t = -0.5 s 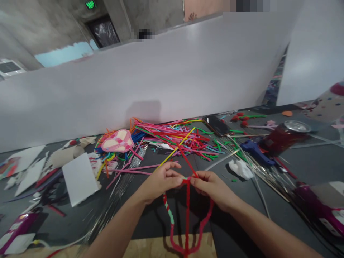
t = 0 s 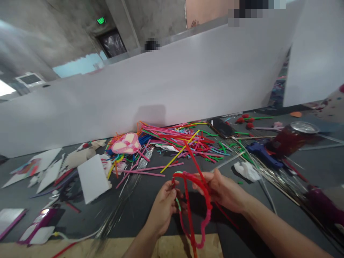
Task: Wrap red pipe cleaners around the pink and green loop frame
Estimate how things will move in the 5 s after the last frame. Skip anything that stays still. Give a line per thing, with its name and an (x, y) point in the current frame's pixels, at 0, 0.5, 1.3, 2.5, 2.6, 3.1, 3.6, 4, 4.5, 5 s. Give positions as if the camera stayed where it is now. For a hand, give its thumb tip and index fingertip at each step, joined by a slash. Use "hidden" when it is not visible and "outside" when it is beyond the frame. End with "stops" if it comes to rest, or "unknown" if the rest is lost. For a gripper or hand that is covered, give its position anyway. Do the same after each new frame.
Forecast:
pink and green loop frame with stem: (190, 209) (169, 220) (165, 217) (168, 208) (173, 206) (192, 211) (186, 211) (182, 210) (178, 208) (180, 206)
red pipe cleaner: (206, 185) (208, 186) (212, 190) (221, 189) (214, 191) (211, 188) (194, 187) (184, 187) (179, 183) (183, 179)
left hand: (179, 187)/(179, 184) (186, 196)/(188, 190) (183, 195)/(186, 190) (172, 187)/(174, 184) (172, 190)/(174, 186) (178, 196)/(176, 187) (168, 189)/(169, 189) (149, 194)/(153, 195) (155, 181)/(158, 178) (162, 185)/(166, 183)
right hand: (212, 169)/(194, 181) (205, 170)/(195, 177) (198, 170)/(199, 170) (223, 191)/(222, 194) (215, 193)/(214, 195) (208, 188)/(204, 190) (204, 184)/(199, 184) (200, 203)/(199, 203) (187, 183)/(188, 185) (189, 181)/(189, 185)

